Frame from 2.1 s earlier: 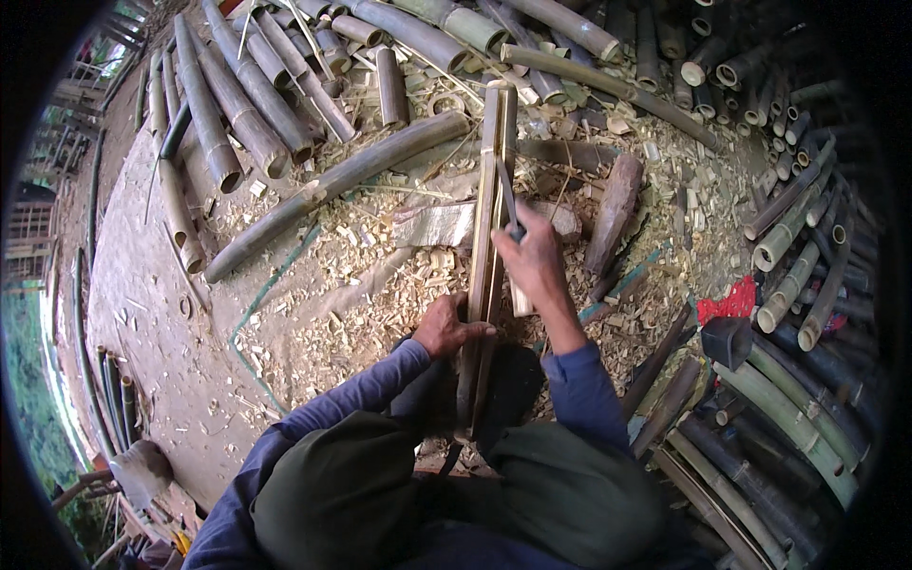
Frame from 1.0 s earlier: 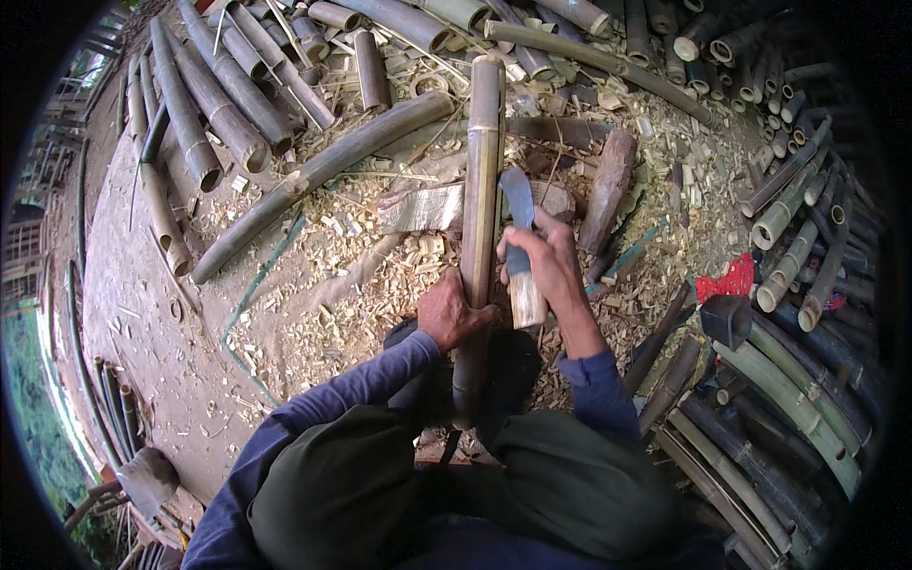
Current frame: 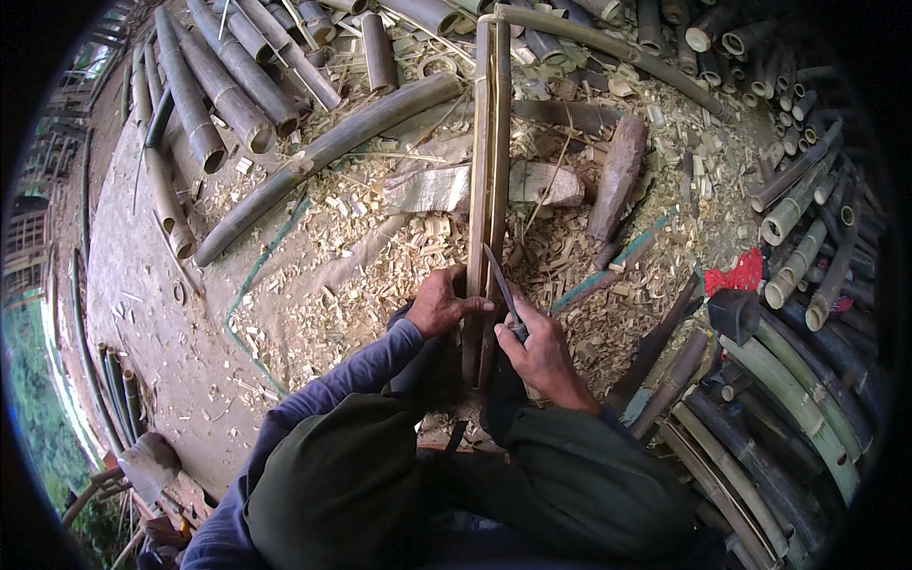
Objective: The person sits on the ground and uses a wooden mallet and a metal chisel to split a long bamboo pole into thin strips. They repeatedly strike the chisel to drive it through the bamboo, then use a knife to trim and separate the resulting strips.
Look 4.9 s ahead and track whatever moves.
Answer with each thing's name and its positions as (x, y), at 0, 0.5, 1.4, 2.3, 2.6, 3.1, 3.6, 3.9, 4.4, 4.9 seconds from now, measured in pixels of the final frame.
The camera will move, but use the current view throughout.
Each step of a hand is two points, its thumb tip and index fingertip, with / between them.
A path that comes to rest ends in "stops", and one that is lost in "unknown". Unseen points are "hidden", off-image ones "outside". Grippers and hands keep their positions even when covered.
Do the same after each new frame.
slotted bamboo pole: (487, 204) (491, 205) (486, 201) (484, 199) (485, 204) (486, 192) (483, 203) (482, 203) (486, 26) (459, 187)
hooked knife with wooden handle: (514, 319) (512, 263) (551, 232) (511, 309) (551, 269) (530, 339) (625, 225) (631, 307) (657, 337) (803, 522)
left hand: (490, 306)/(479, 280) (492, 307)/(477, 280) (489, 320)/(467, 273) (489, 328)/(472, 293) (491, 326)/(464, 287) (495, 321)/(463, 291) (500, 289)/(473, 250) (492, 252)/(491, 227) (518, 217)/(465, 72) unknown
right hand: (502, 330)/(507, 281) (496, 269)/(504, 240) (535, 225)/(536, 227) (500, 305)/(504, 287) (537, 263)/(532, 236) (520, 329)/(514, 320) (617, 223)/(613, 207) (620, 297)/(622, 296) (666, 332)/(670, 312) unknown

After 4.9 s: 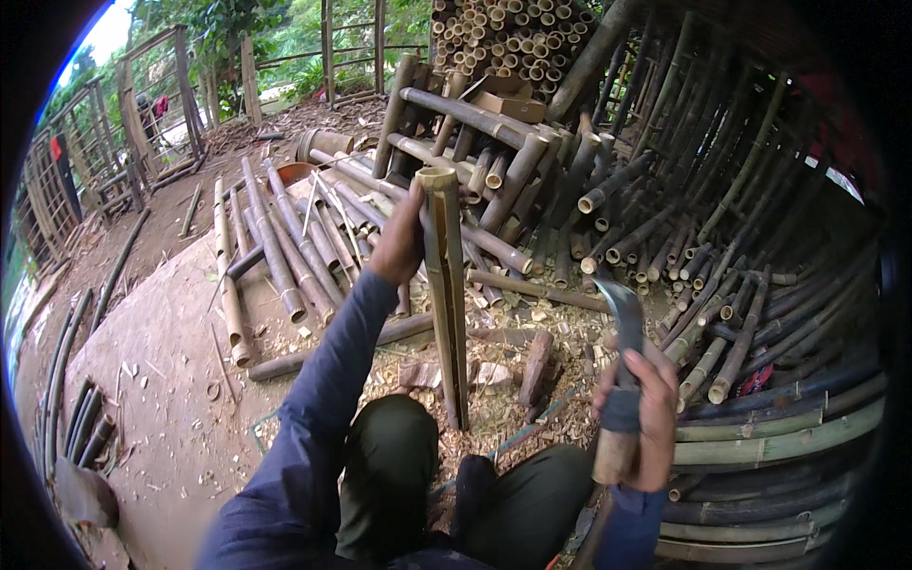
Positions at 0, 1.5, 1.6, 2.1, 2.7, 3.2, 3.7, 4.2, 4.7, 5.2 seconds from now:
slotted bamboo pole: (449, 313) (442, 315) (437, 318) (463, 302) (472, 315) (458, 313) (425, 317) (455, 319) (447, 341) (439, 349)
hooked knife with wooden handle: (624, 382) (487, 433) (486, 442) (548, 314) (544, 271) (510, 332) (474, 417) (569, 422) stops
left hand: (430, 198)/(449, 186) (410, 141)/(437, 164) (402, 144)/(429, 164) (458, 161)/(467, 166) (486, 179)/(488, 177) (461, 168)/(461, 168) (387, 155)/(396, 159) (460, 395)/(445, 356) (445, 423)/(438, 415) (428, 422)/(429, 420)
right hand: (631, 349)/(610, 341) (484, 423)/(475, 426) (484, 436)/(474, 439) (538, 320)/(529, 291) (547, 269)/(528, 221) (514, 323)/(495, 292) (476, 424)/(466, 400) (563, 426)/(574, 405) (572, 439)/(584, 434) (572, 497)/(575, 501)

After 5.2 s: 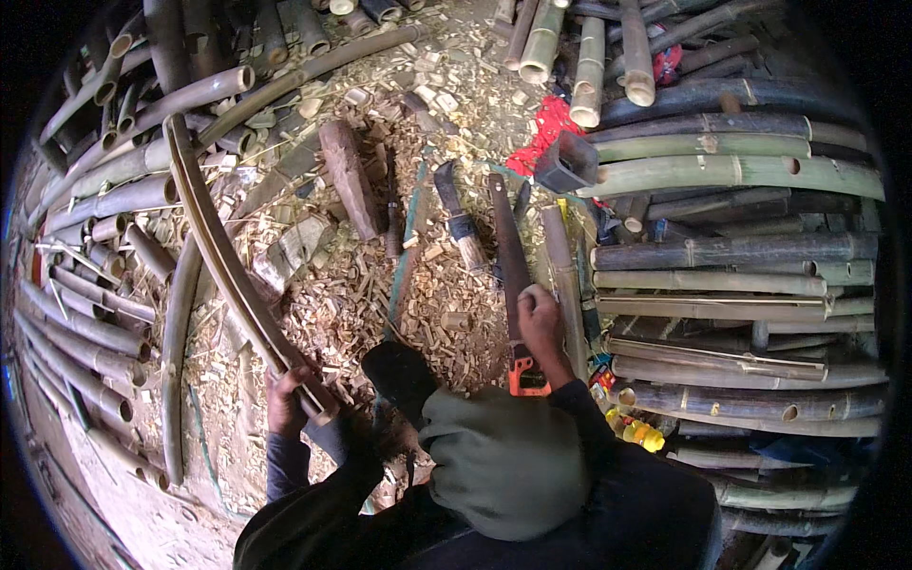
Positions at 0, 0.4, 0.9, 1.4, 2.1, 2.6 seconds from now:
slotted bamboo pole: (231, 278) (248, 295) (314, 236) (289, 202) (295, 185) (287, 193)
long straight knife: hidden (571, 318) (577, 243) (385, 280) (347, 276) (312, 323)
left hand: (300, 372)/(301, 360) (333, 415)/(325, 392) (349, 394)/(339, 378) (351, 322)/(334, 295) (356, 327)/(340, 315) (353, 339)/(345, 319)
right hand: (528, 295)/(533, 294) (583, 326)/(591, 308) (559, 300)/(572, 283) (384, 296)/(377, 264) (384, 292)/(374, 271) (382, 320)/(375, 301)

